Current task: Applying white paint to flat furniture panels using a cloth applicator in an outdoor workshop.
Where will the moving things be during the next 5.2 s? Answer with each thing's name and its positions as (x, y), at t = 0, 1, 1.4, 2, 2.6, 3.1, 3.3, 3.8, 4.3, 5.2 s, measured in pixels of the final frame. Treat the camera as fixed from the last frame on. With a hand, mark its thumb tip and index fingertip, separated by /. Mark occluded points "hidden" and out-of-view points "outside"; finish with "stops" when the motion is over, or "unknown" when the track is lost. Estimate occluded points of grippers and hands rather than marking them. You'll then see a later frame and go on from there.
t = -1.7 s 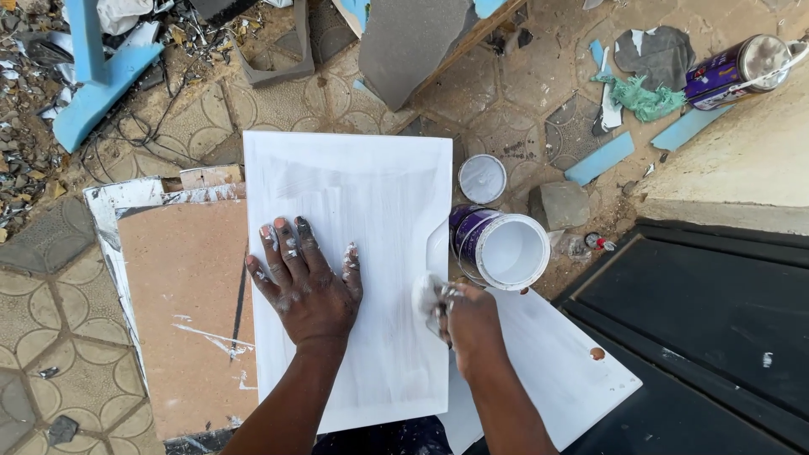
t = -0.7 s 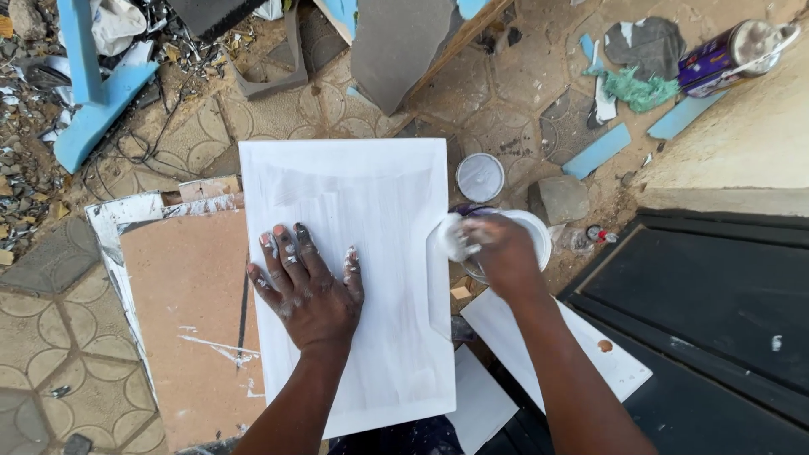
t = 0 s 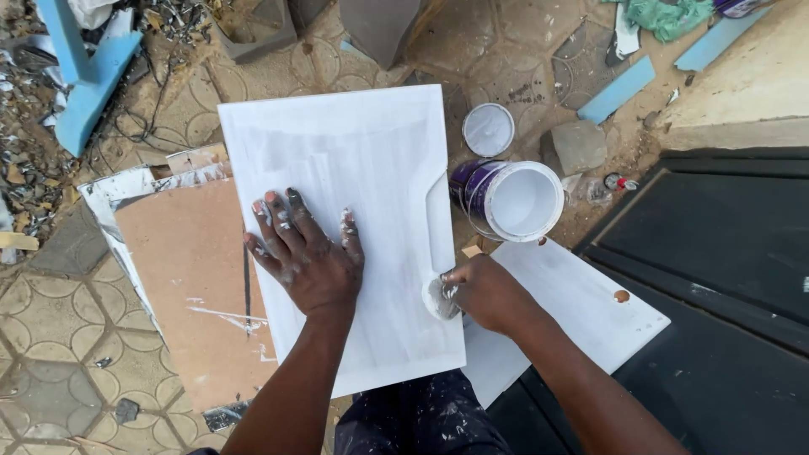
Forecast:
white cloth paint applicator: (439, 296) (460, 235) (446, 276) (486, 352) (425, 187) (437, 120) (455, 200) (455, 177) (452, 149) (442, 223)
right hand: (462, 287)/(450, 282) (468, 232)/(465, 232) (453, 275)/(461, 277) (500, 351)/(495, 343) (429, 194)/(430, 197) (449, 119)/(450, 104) (475, 189)/(467, 180) (465, 161)/(458, 155) (468, 161)/(456, 139) (460, 234)/(446, 228)

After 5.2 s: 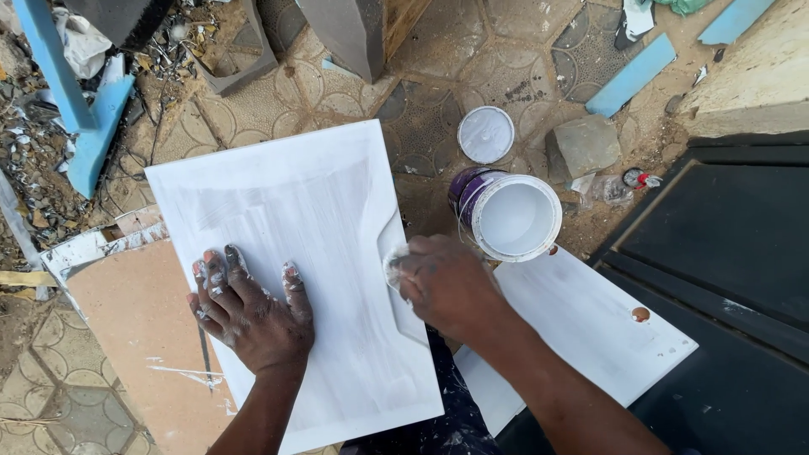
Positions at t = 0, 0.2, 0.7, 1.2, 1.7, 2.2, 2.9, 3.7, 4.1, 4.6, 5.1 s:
white cloth paint applicator: (397, 268) (397, 238) (445, 349) (362, 256) (423, 381) (436, 340) (482, 319) hidden hidden hidden (495, 290)
left hand: (288, 267)/(228, 251) (292, 268)/(232, 252) (289, 270)/(229, 251) (291, 270)/(227, 251) (280, 276)/(218, 258) (278, 277)/(225, 258) (261, 294)/(231, 266) (242, 330)/(248, 350) (493, 331)/(498, 332) (337, 270)/(303, 215) (307, 266)/(241, 220)
right hand: (416, 279)/(401, 272) (411, 244)/(419, 258) (445, 336)/(448, 337) (362, 257)/(375, 246) (438, 395)/(436, 393) (441, 338)/(436, 324) (491, 313)/(486, 309) unknown

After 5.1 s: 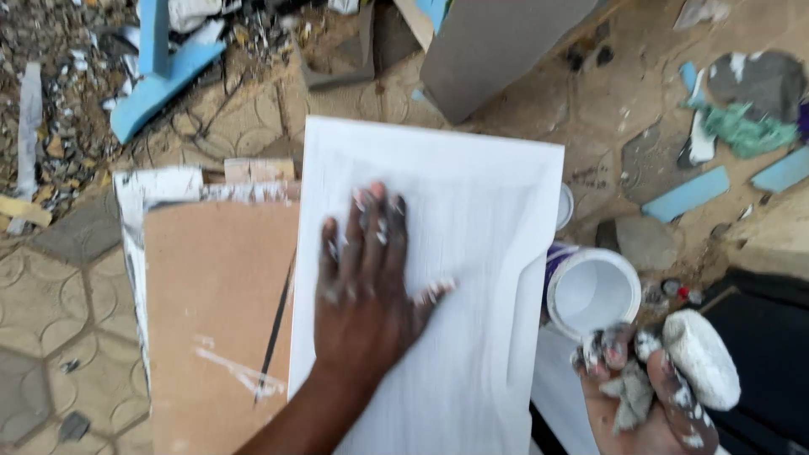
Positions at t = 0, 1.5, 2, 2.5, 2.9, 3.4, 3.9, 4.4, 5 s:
white cloth paint applicator: (693, 364) (633, 362) (559, 277) (554, 275) (565, 282) (557, 272) (559, 288) (568, 298) (591, 315)
left hand: (448, 273)/(393, 197) (622, 452)/outside unknown
right hand: (658, 349)/(633, 341) (671, 361)/(643, 337) (565, 281)/(570, 276) (569, 277)/(569, 272) (582, 276)/(576, 279) (568, 282)/(563, 273) (574, 280)/(571, 282) (579, 291)/(576, 283) (613, 318)/(587, 283)

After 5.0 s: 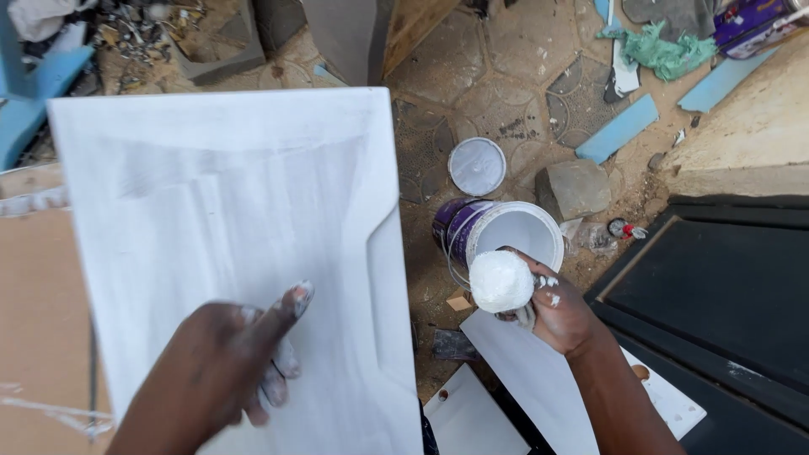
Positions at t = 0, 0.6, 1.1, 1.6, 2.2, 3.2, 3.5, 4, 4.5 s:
white cloth paint applicator: (502, 282) (401, 305) (404, 358) (404, 239) (401, 353) (401, 340) (390, 269) (457, 190) (444, 348)
left hand: (313, 295)/(299, 370) (274, 293)/(262, 346) (276, 284)/(264, 350) (276, 277)/(265, 347) (271, 263)/(249, 349) (269, 254)/(236, 354) (266, 272)/(259, 334) (271, 264)/(262, 335) (270, 267)/(260, 338)
right hand: (520, 282)/(497, 248) (413, 319)/(411, 312) (411, 370)/(419, 369) (408, 238)/(417, 236) (437, 373)/(405, 372) (431, 361)/(398, 347) (393, 282)/(393, 279) (471, 191)/(472, 175) (457, 314)/(437, 309)

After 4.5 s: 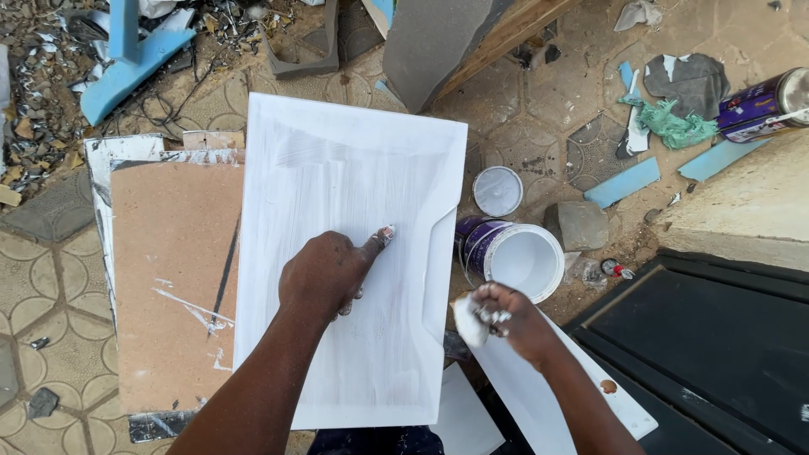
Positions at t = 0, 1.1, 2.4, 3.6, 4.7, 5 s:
white cloth paint applicator: (470, 321) (443, 345) (464, 334) (458, 388) (463, 357) (478, 336)
left hand: (382, 231)/(360, 279) (383, 252)/(364, 260) (383, 245)/(360, 279) (387, 228)/(359, 288) (389, 232)/(364, 282) (395, 228)/(361, 294)
right hand: (485, 297)/(469, 291) (437, 325)/(426, 319) (459, 320)/(468, 322) (465, 389)/(470, 390) (470, 344)/(461, 348) (501, 334)/(482, 319)

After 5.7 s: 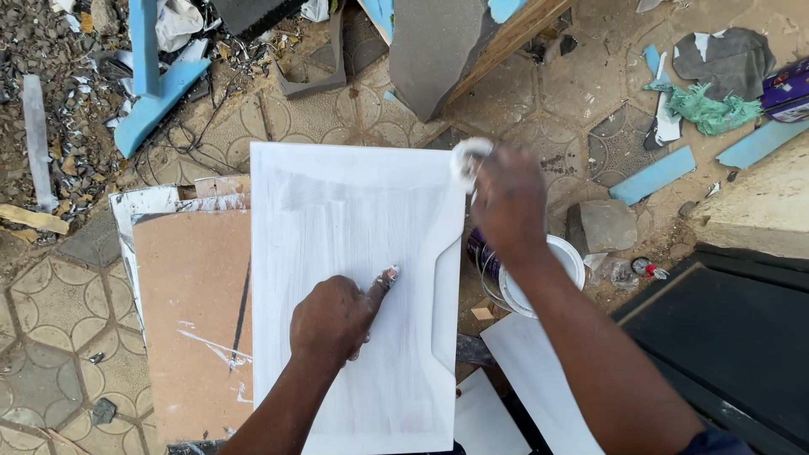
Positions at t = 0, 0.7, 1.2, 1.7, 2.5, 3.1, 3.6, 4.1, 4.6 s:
white painted panel with recessed handle: (355, 298) (355, 298) (355, 298) (355, 298) (344, 311) (329, 315) (317, 278) (317, 323) (344, 317)
white cloth paint applicator: (470, 163) (492, 272) (482, 281) (488, 384) (426, 417) (398, 371) (432, 405) (493, 405) (500, 374)
left hand: (387, 276)/(364, 324) (400, 261)/(362, 320) (402, 262)/(367, 324) (391, 296)/(356, 344) (282, 296)/(249, 274) (233, 187)/(238, 193) (164, 278)/(168, 271) (215, 385)/(231, 427) (448, 352)/(412, 340)
right hand: (487, 168)/(479, 162) (501, 254)/(494, 255) (492, 254)/(484, 265) (521, 394)/(504, 353) (436, 441)/(445, 400) (410, 392)/(416, 367) (444, 436)/(456, 389) (501, 419)/(496, 398) (513, 380)/(513, 366)

